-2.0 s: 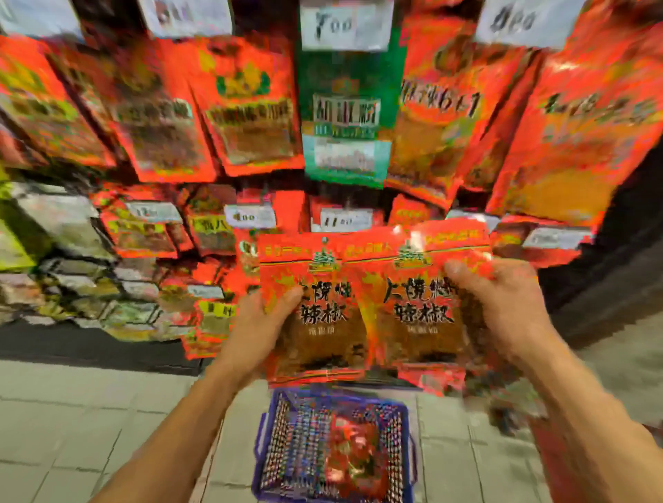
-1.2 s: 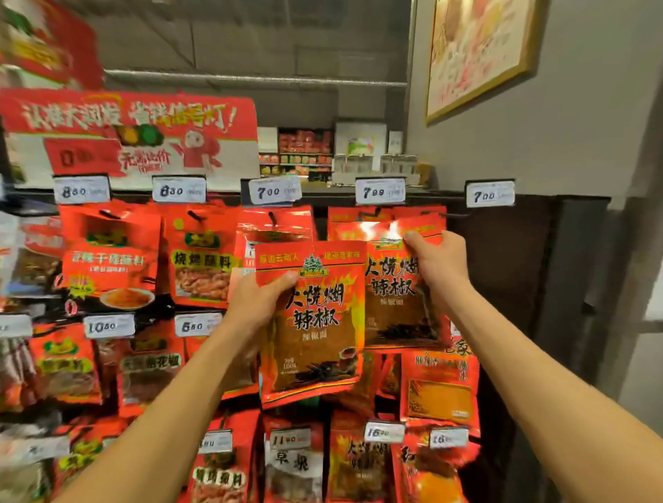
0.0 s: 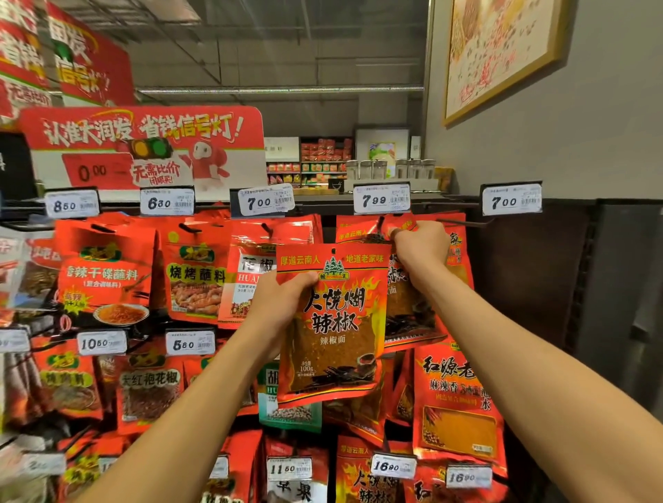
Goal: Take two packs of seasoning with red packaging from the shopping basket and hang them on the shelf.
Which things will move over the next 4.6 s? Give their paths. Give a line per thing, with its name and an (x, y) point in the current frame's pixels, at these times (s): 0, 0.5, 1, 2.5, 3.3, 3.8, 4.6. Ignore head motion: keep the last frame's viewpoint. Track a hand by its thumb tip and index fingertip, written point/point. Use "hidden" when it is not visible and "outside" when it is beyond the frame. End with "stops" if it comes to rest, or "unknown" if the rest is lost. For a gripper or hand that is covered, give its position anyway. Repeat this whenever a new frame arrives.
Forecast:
red chili powder packet with flame design: (412, 282) (393, 266) hidden hidden hidden hidden hidden
red chili powder packet with flame design: (331, 322) (338, 314) (363, 303) (378, 277) (372, 271) stops
left hand: (314, 272)/(318, 270) (326, 266)/(329, 265) (347, 249)/(351, 257) (355, 245)/(358, 253) (353, 264)/(362, 263) outside outside
right hand: (393, 227)/(398, 242) (379, 227)/(384, 234) (405, 219)/(400, 221) (394, 244)/(395, 253) (422, 266)/(417, 269) outside outside

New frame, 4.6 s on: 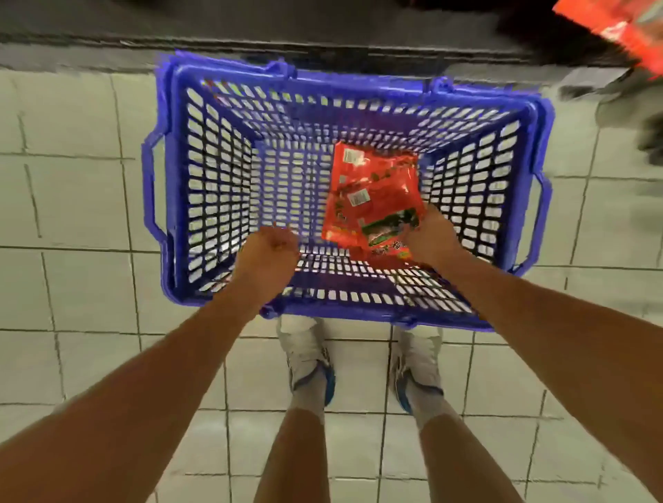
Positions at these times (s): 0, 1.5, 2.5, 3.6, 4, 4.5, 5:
red Hongyuan Laojia seasoning packet: (381, 213) (311, 203) hidden hidden hidden hidden hidden
red Hongyuan Laojia seasoning packet: (354, 181) (374, 201) hidden hidden hidden hidden hidden
left hand: (290, 245)/(301, 253) (295, 216)/(297, 210) unknown
right hand: (400, 225)/(409, 216) (387, 223)/(365, 200) unknown

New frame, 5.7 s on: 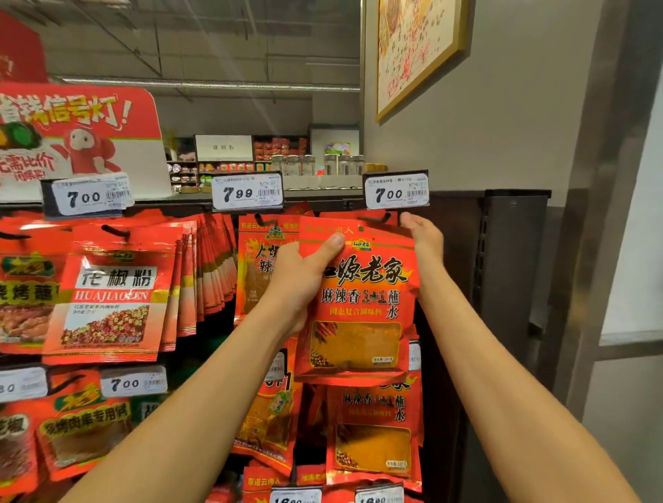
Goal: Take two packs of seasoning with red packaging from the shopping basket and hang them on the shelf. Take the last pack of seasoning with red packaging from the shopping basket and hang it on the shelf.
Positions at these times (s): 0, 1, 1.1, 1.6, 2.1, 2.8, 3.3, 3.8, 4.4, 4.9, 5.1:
red Hongyuan Laojia seasoning packet: (355, 301) (382, 284) (382, 290) (375, 291) (358, 267) (346, 279) stops
left hand: (342, 239)/(343, 246) (373, 224)/(368, 229) (373, 230)/(368, 233) (355, 236)/(355, 246) (336, 245)/(329, 247) outside outside outside outside outside outside
right hand: (401, 215)/(398, 217) (408, 226)/(412, 242) (409, 233)/(413, 248) (392, 239)/(393, 252) (384, 237)/(380, 241) outside outside outside outside outside outside

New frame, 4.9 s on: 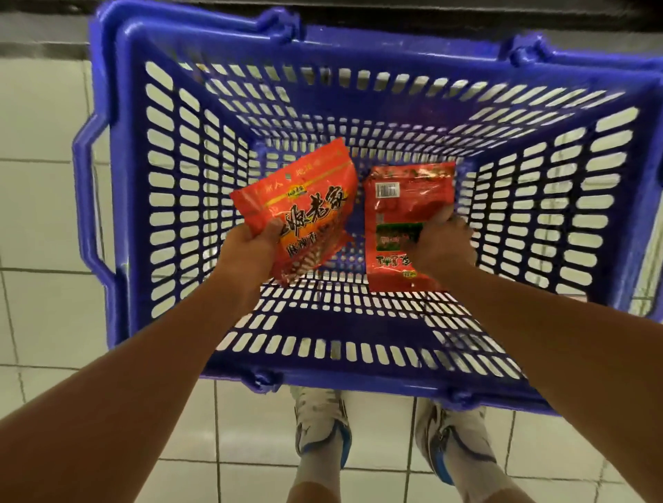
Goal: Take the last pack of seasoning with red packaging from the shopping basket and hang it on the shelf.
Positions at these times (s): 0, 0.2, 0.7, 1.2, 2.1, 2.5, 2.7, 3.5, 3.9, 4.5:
red Hongyuan Laojia seasoning packet: (304, 213) (291, 207) (305, 191) hidden hidden hidden hidden hidden hidden hidden
red Hongyuan Laojia seasoning packet: (408, 226) (408, 229) (492, 247) hidden hidden hidden hidden hidden hidden hidden
left hand: (280, 219)/(287, 221) (270, 216)/(278, 217) (260, 230)/(291, 217) unknown
right hand: (406, 244)/(451, 207) (410, 246)/(453, 216) (541, 224)/(526, 217) unknown

